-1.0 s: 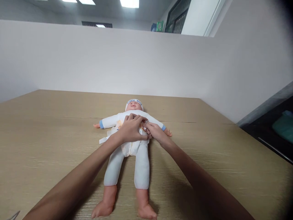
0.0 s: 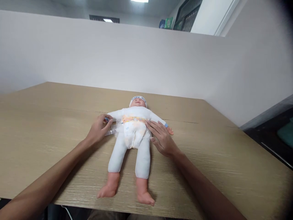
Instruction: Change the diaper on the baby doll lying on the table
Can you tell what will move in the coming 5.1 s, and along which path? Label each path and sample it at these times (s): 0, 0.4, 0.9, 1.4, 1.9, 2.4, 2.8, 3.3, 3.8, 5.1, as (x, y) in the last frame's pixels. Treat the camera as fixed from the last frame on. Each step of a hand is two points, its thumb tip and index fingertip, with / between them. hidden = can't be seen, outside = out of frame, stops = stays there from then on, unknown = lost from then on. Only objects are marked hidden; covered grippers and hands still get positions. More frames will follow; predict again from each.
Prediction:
left hand: (112, 119)/(112, 120) (114, 130)/(108, 130) (113, 118)/(108, 125) (127, 109)/(127, 121) (126, 117)/(126, 117) (122, 113)/(122, 114) (126, 155)/(123, 158) (132, 144)/(124, 147) (129, 144)/(126, 144) unknown
right hand: (150, 137)/(145, 123) (138, 134)/(129, 124) (113, 119)/(118, 126) (130, 113)/(133, 120) (130, 115)/(135, 120) (138, 117)/(137, 114) (138, 165)/(135, 166) (138, 146)/(141, 151) (137, 147)/(139, 146) (139, 143)/(141, 146)

